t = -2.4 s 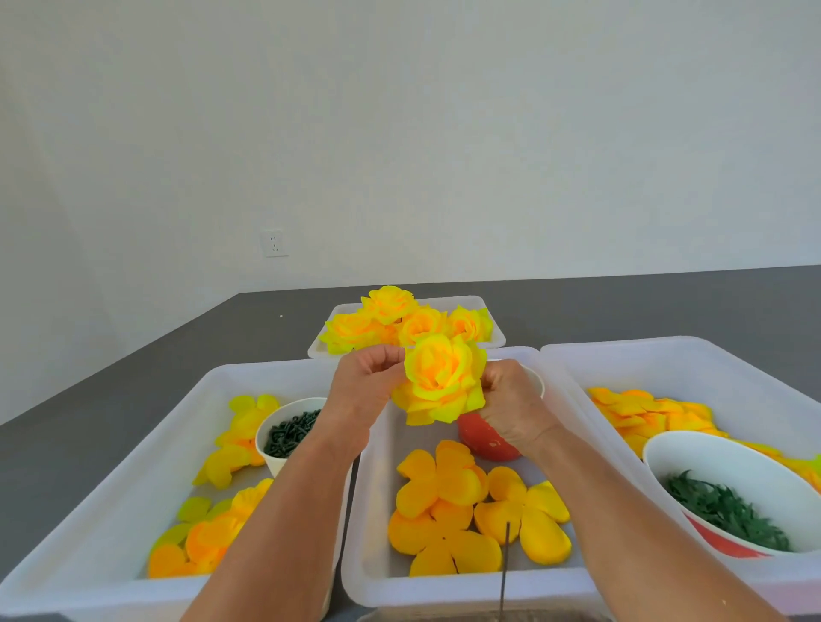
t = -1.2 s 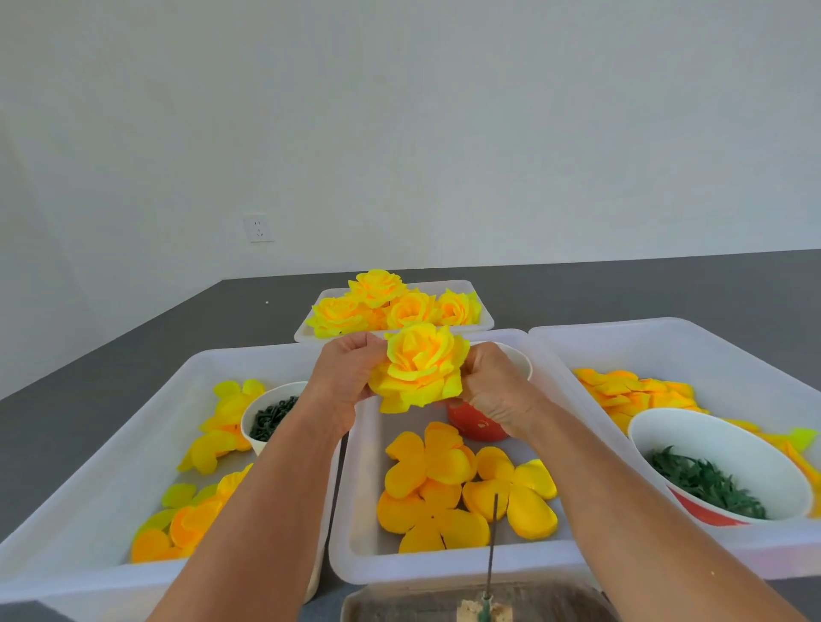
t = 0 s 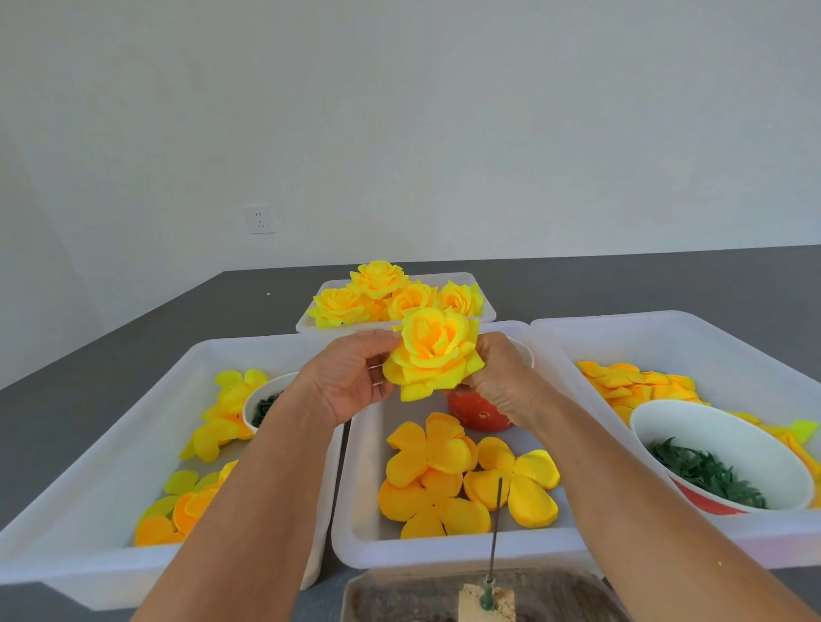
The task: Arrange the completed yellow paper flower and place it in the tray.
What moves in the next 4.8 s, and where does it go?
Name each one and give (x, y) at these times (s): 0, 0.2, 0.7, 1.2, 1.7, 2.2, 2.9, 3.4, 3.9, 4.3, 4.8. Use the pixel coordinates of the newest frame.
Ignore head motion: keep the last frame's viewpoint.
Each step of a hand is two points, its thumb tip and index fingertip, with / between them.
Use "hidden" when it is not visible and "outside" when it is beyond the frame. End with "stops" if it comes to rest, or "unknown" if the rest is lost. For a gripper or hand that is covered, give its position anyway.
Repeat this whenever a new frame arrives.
yellow paper rose: (434, 351) (436, 348) (431, 344) (447, 321) (440, 334) (432, 343) (438, 332) (443, 322) (443, 316) (451, 315) (435, 328)
left hand: (401, 336)/(407, 336) (400, 339)/(397, 341) (386, 323)/(399, 325) (409, 335)/(411, 326) (394, 325)/(405, 323) (394, 327)/(396, 321) (395, 332)/(396, 324) (382, 310)/(388, 315) (388, 302)/(396, 325) (414, 328)/(412, 318) (394, 320)/(403, 320)
right hand: (431, 371)/(436, 367) (435, 366)/(441, 366) (431, 369)/(433, 369) (437, 357)/(440, 356) (440, 354)/(435, 342) (433, 371)/(436, 365) (439, 360)/(444, 355) (439, 350)/(444, 349) (434, 350)/(442, 347) (436, 344)/(441, 342) (430, 351)/(434, 353)

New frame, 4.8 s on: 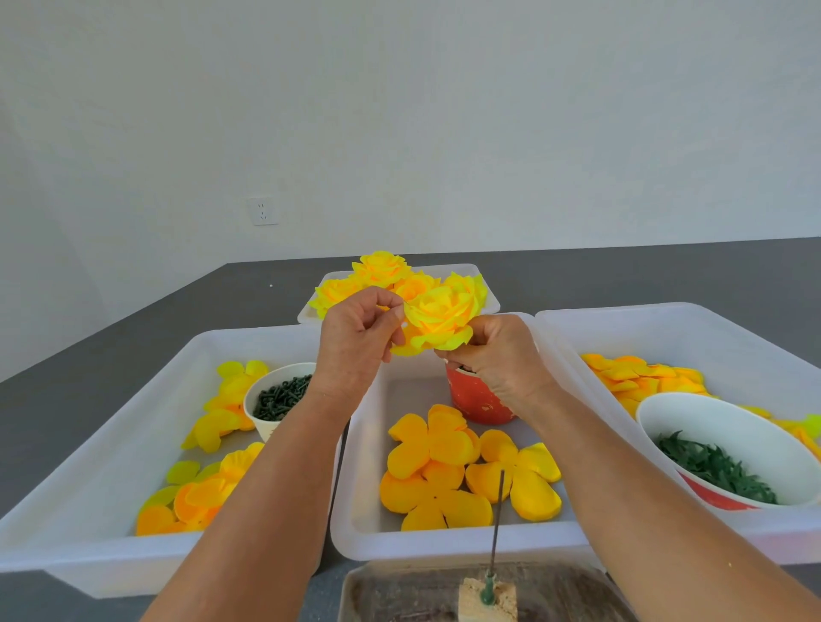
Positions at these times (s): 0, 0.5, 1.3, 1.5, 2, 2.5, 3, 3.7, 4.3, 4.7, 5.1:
yellow paper rose: (437, 318) (442, 319) (422, 331) (424, 339) (429, 324) (458, 302) (447, 310) (446, 314) (430, 333) (442, 294) (461, 247)
left hand: (395, 311)/(405, 310) (403, 315)/(406, 316) (382, 322)/(387, 298) (391, 319)/(392, 299) (382, 304)/(385, 291) (411, 299)/(411, 321) (394, 308)/(401, 314) (402, 295)/(416, 316) (390, 322)/(399, 318) (404, 278)/(419, 287) (427, 238)/(425, 244)
right hand: (433, 342)/(436, 344) (444, 341)/(444, 335) (423, 359)/(426, 351) (426, 363)/(427, 353) (423, 347)/(426, 336) (448, 322)/(454, 322) (440, 330)/(445, 322) (440, 342)/(443, 331) (449, 311)/(438, 325) (457, 295)/(455, 300) (476, 244)/(480, 242)

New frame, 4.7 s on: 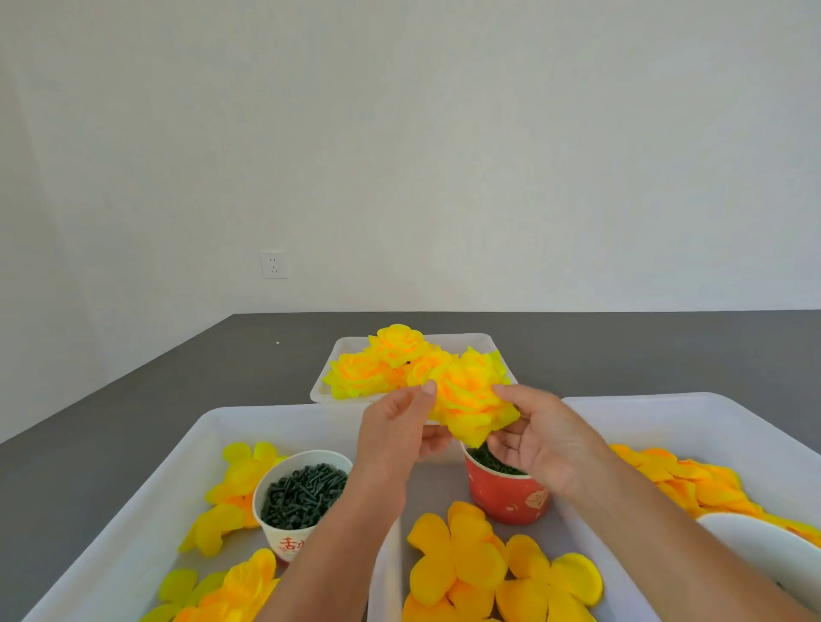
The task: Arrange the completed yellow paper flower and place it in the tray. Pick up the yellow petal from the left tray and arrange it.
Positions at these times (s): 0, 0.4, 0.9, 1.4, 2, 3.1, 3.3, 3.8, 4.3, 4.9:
yellow paper rose: (471, 394) (484, 333) (467, 377) (480, 380) stops
small orange-yellow petal: (228, 608) (228, 608) (228, 608) (228, 608) hidden (231, 608) (226, 569) (295, 529) (312, 540) (307, 528)
left hand: (433, 377)/(447, 384) (453, 328)/(449, 331) (444, 350)/(443, 360) (434, 376)/(435, 389) (342, 449)/(355, 456) (230, 543)/(227, 541) (236, 512)/(224, 523) (303, 464)/(301, 472) (329, 498)/(332, 494) (304, 477)/(300, 473)
right hand: (485, 392)/(482, 396) (499, 331)/(503, 328) (474, 359)/(492, 380) (498, 365)/(495, 390) (378, 450)/(383, 471) (345, 503)/(344, 522) (341, 512)/(343, 525) (326, 488)/(331, 494) (336, 490)/(352, 510) (352, 462)/(353, 476)

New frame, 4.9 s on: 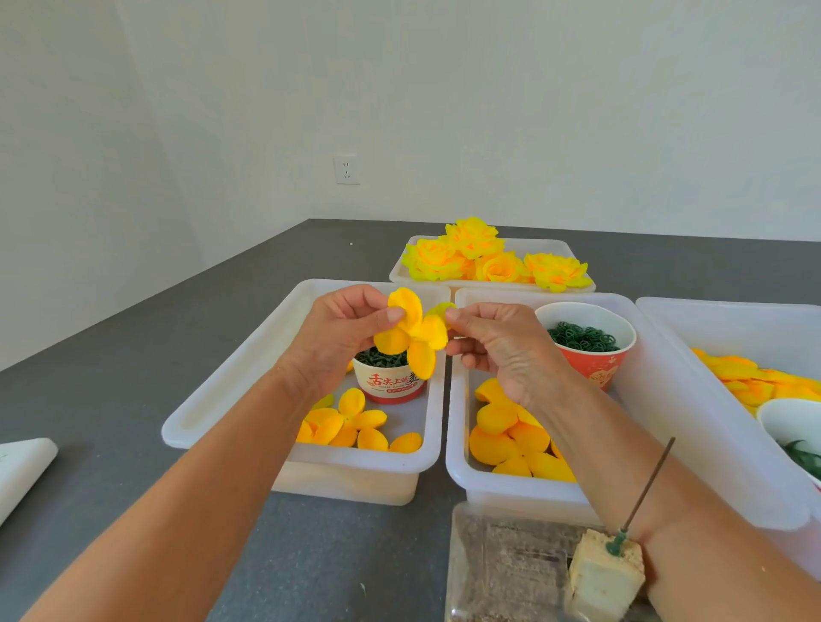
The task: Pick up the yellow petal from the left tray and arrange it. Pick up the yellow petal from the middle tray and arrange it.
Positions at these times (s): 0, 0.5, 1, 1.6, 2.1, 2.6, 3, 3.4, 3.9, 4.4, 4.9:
small orange-yellow petal: (412, 332) (343, 308) (343, 392) (337, 412) stops
small yellow-green petal: (440, 312) (454, 316) (418, 343) (412, 369) (390, 424) (427, 429) stops
orange-yellow four-lobed petal: (503, 412) (503, 412) (503, 412) (503, 412) (503, 412) (503, 412) (519, 404) (525, 352) (533, 349) (521, 365) (519, 362)
left hand: (400, 313)/(396, 311) (349, 287)/(358, 279) (320, 354)/(321, 358) (423, 362)/(416, 357) (394, 402)/(401, 394) (425, 342)/(434, 346) (516, 323)/(518, 328) (524, 341)/(523, 315) (523, 336)/(516, 328) (537, 339)/(532, 332) (523, 342)/(518, 335)
right hand: (439, 310)/(440, 320) (474, 312)/(469, 317) (430, 330)/(428, 327) (420, 351)/(430, 338) (467, 323)/(463, 317) (531, 412)/(526, 389) (536, 398)/(557, 409) (552, 336)/(557, 346) (558, 326)/(560, 335) (542, 341)/(540, 336) (544, 334)/(537, 332)

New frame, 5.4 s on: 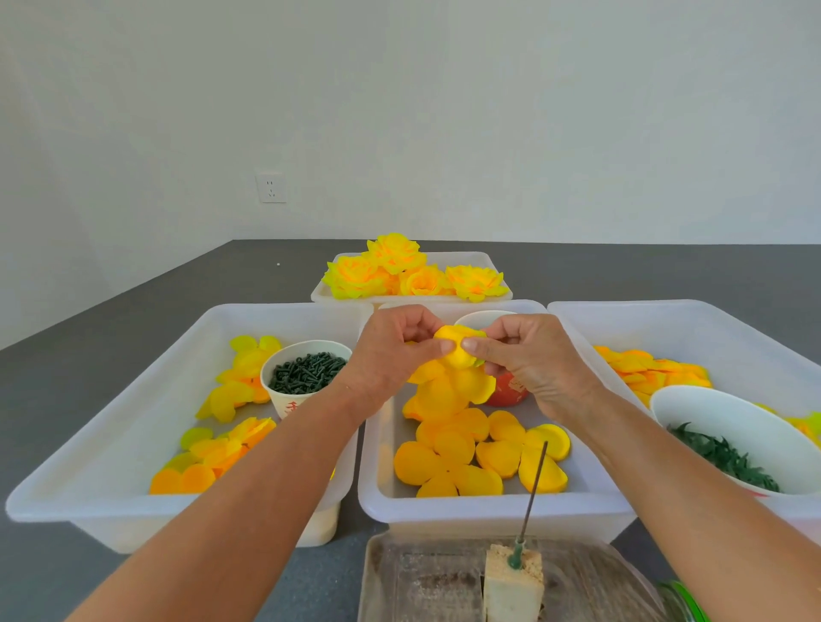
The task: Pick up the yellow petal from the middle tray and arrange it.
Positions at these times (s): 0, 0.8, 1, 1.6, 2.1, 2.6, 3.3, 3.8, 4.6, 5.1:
orange-yellow four-lobed petal: (452, 367) (445, 355) (444, 352) (426, 338) (448, 367) (472, 365) (482, 360) (488, 356) (426, 333) (438, 387)
yellow-green four-lobed petal: (464, 349) (478, 319) (490, 334) (484, 469) stops
yellow-green four-lobed petal: hidden hidden hidden hidden hidden (472, 328) (486, 330) (523, 342) (510, 363) (518, 444)
left hand: (452, 344)/(449, 337) (445, 332)/(449, 326) (426, 314)/(432, 314) (406, 303)/(415, 305) (442, 332)/(445, 330) (447, 347)/(450, 328) (455, 359)/(446, 347) (459, 364)/(448, 353) (402, 303)/(398, 305) (429, 338)/(432, 339)
right hand: (461, 340)/(470, 345) (481, 320)/(486, 333) (496, 316)/(495, 319) (456, 390)/(455, 385) (462, 337)/(453, 346) (465, 333)/(476, 349) (483, 310)/(489, 334) (529, 319)/(536, 318) (511, 332)/(514, 338) (490, 405)/(513, 391)

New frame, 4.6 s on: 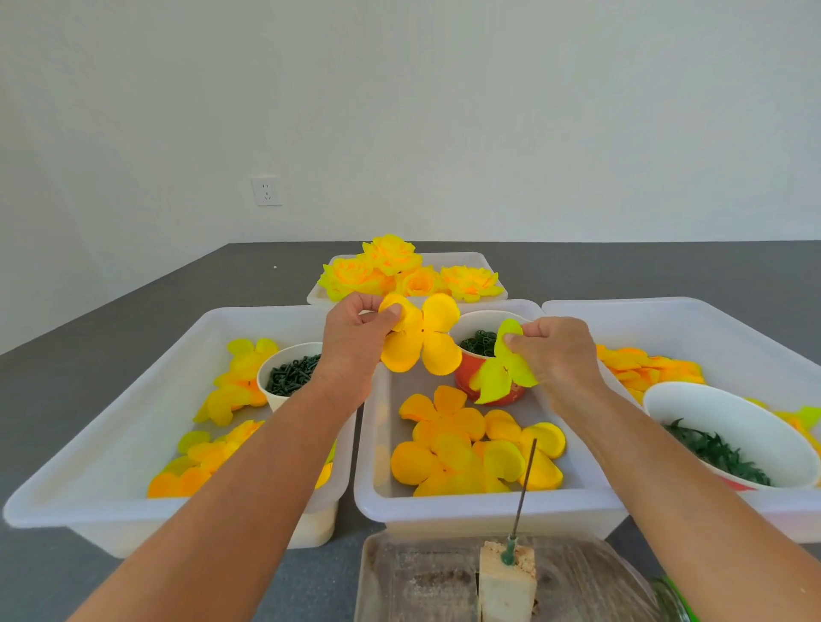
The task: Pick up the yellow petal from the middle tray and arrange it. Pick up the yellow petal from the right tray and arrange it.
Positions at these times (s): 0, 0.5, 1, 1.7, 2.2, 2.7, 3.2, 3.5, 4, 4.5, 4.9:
orange-yellow four-lobed petal: (421, 333) (435, 387) stops
yellow-green four-lobed petal: (504, 363) (513, 442) (516, 454) stops
yellow pointed petal: (630, 363) (630, 363) (630, 363) (630, 363) (621, 368) (667, 332) (599, 311) (572, 306) (576, 318) (570, 317) (580, 320)
left hand: (397, 304)/(393, 307) (425, 339)/(428, 340) (459, 320)/(466, 321) (587, 321)/(600, 323) (595, 341)/(604, 348) (592, 341)/(603, 346) (595, 306)/(582, 300) (562, 294)/(571, 300) (572, 309)/(572, 310) (555, 305)/(551, 305) (581, 297)/(575, 303)
right hand: (505, 331)/(509, 338) (486, 405)/(509, 390) (504, 341)/(501, 342) (647, 323)/(644, 323) (629, 366)/(615, 358) (664, 316)/(673, 317) (605, 296)/(614, 283) (587, 306)/(580, 308) (580, 317)/(608, 334) (579, 323)/(573, 317) (587, 320)/(596, 307)

